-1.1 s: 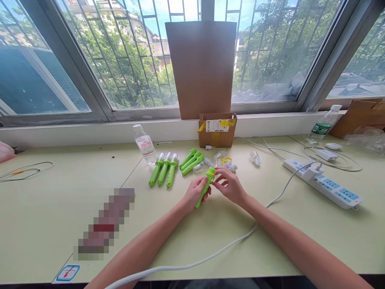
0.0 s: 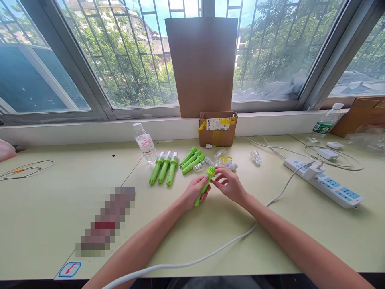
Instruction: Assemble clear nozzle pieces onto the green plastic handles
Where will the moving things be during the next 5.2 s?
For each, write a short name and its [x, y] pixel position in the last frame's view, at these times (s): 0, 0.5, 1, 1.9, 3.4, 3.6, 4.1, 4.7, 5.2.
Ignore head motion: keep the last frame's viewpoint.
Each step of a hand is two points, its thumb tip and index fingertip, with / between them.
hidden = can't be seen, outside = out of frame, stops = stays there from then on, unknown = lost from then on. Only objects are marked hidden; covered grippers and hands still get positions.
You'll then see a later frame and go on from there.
right hand: [212, 182]/[214, 176] [213, 181]/[214, 176] [213, 181]/[214, 176] [215, 180]/[214, 178] [227, 166]/[223, 169] [231, 163]/[227, 167] [227, 165]/[227, 167] [238, 159]/[239, 160] [238, 159]/[240, 167]

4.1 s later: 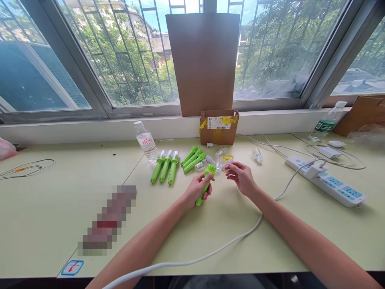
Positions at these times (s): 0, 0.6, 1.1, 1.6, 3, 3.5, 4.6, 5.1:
white nozzle insert with red dot: hidden [228, 167] [228, 167] [228, 167] [227, 168] [227, 168] [222, 173] [223, 178]
left hand: [212, 174]/[213, 181] [212, 174]/[213, 181] [212, 174]/[213, 181] [213, 174]/[213, 181] [214, 174]/[213, 182] [217, 182]/[213, 183] [214, 184]/[207, 183] [204, 186]/[209, 182]
right hand: [229, 164]/[229, 166] [240, 157]/[240, 159] [239, 157]/[241, 166] [237, 166]/[232, 162] [229, 168]/[230, 167] [225, 169]/[227, 163] [223, 173]/[221, 173] [221, 173]/[224, 182]

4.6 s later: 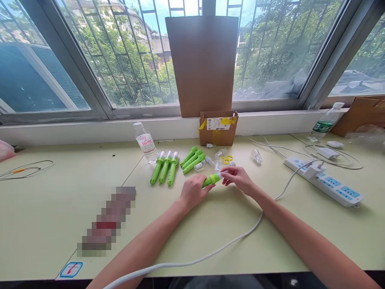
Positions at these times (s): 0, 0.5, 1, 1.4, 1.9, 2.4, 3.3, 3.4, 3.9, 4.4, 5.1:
white nozzle insert with red dot: [222, 174] [223, 179] [218, 165] [215, 165] stops
left hand: [214, 185]/[207, 184] [204, 187]/[209, 183] [209, 180]/[208, 174] [208, 180]/[207, 175] stops
right hand: [223, 174]/[221, 174] [221, 174]/[224, 182] [221, 175]/[219, 170] [223, 173]/[220, 171] [219, 180]/[220, 177] [221, 181]/[215, 173] [220, 181]/[215, 177] [220, 181]/[215, 177] [221, 181]/[215, 177] [221, 181]/[216, 178] [218, 181]/[218, 176]

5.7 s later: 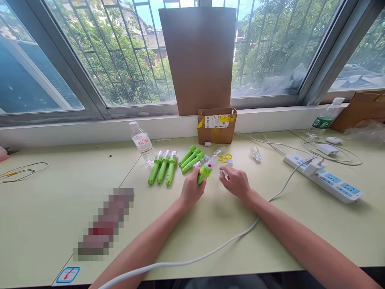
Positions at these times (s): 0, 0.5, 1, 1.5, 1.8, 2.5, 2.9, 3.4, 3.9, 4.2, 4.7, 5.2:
white nozzle insert with red dot: [212, 163] [219, 169] [220, 176] [221, 178] [216, 176] [217, 181] [218, 181] [221, 180] [220, 179] [217, 177] [218, 180] [221, 180]
clear plastic nozzle cap: [221, 172] [237, 164] [223, 175] [225, 177] [220, 176] [221, 182] [220, 182] [223, 181] [223, 180] [219, 177] [220, 181] [224, 181]
left hand: [204, 178]/[204, 172] [202, 182]/[206, 173] [211, 186]/[208, 178] [214, 186]/[208, 180] [208, 182]/[205, 179] [201, 181]/[204, 179] [207, 184]/[205, 180] [210, 184]/[211, 176] [210, 183]/[211, 174] [208, 183]/[205, 175] [207, 183]/[205, 181] [205, 180]/[205, 180]
right hand: [223, 173]/[221, 172] [250, 154]/[241, 161] [225, 171]/[221, 172] [222, 171]/[220, 168] [220, 177]/[216, 170] [213, 181]/[212, 177] [212, 186]/[211, 177] [216, 185]/[212, 176] [215, 184]/[213, 175] [218, 177]/[213, 174] [215, 185]/[212, 176] [216, 186]/[215, 180]

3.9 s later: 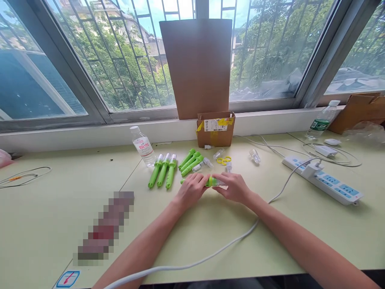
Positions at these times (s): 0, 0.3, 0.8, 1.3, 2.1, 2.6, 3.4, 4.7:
left hand: [209, 186]/[210, 177] [208, 186]/[204, 177] [207, 186]/[205, 183] [204, 182]/[205, 183] [208, 187]/[202, 189] [208, 187]/[204, 187] [210, 190]/[199, 190] [209, 186]/[203, 184]
right hand: [215, 186]/[212, 178] [218, 179]/[212, 176] [214, 188]/[211, 179] [215, 189]/[215, 183] [219, 180]/[209, 179] [214, 187]/[212, 178] [220, 179]/[210, 178] [218, 183]/[213, 176]

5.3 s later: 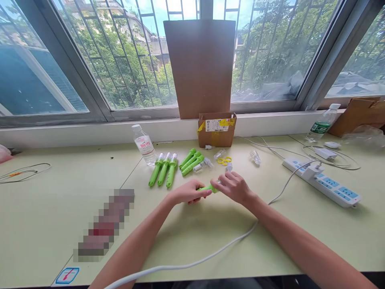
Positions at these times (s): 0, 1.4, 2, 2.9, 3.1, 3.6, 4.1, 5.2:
green plastic handle: [204, 189] [206, 194] [205, 187] [208, 187] [207, 185] [206, 190] [207, 190] [178, 170]
clear plastic nozzle cap: [221, 184] hidden hidden hidden hidden hidden hidden [182, 155]
left hand: [213, 193]/[203, 199] [209, 201]/[205, 204] [204, 189]/[202, 190] [204, 189]/[203, 189] [204, 187]/[203, 188] [207, 198]/[204, 201] [205, 193]/[204, 196] [181, 169]/[179, 168]
right hand: [221, 179]/[213, 181] [222, 178]/[219, 182] [222, 176]/[220, 180] [228, 187]/[222, 185] [224, 176]/[221, 179] [222, 175]/[222, 181] [227, 179]/[222, 182] [224, 174]/[219, 163]

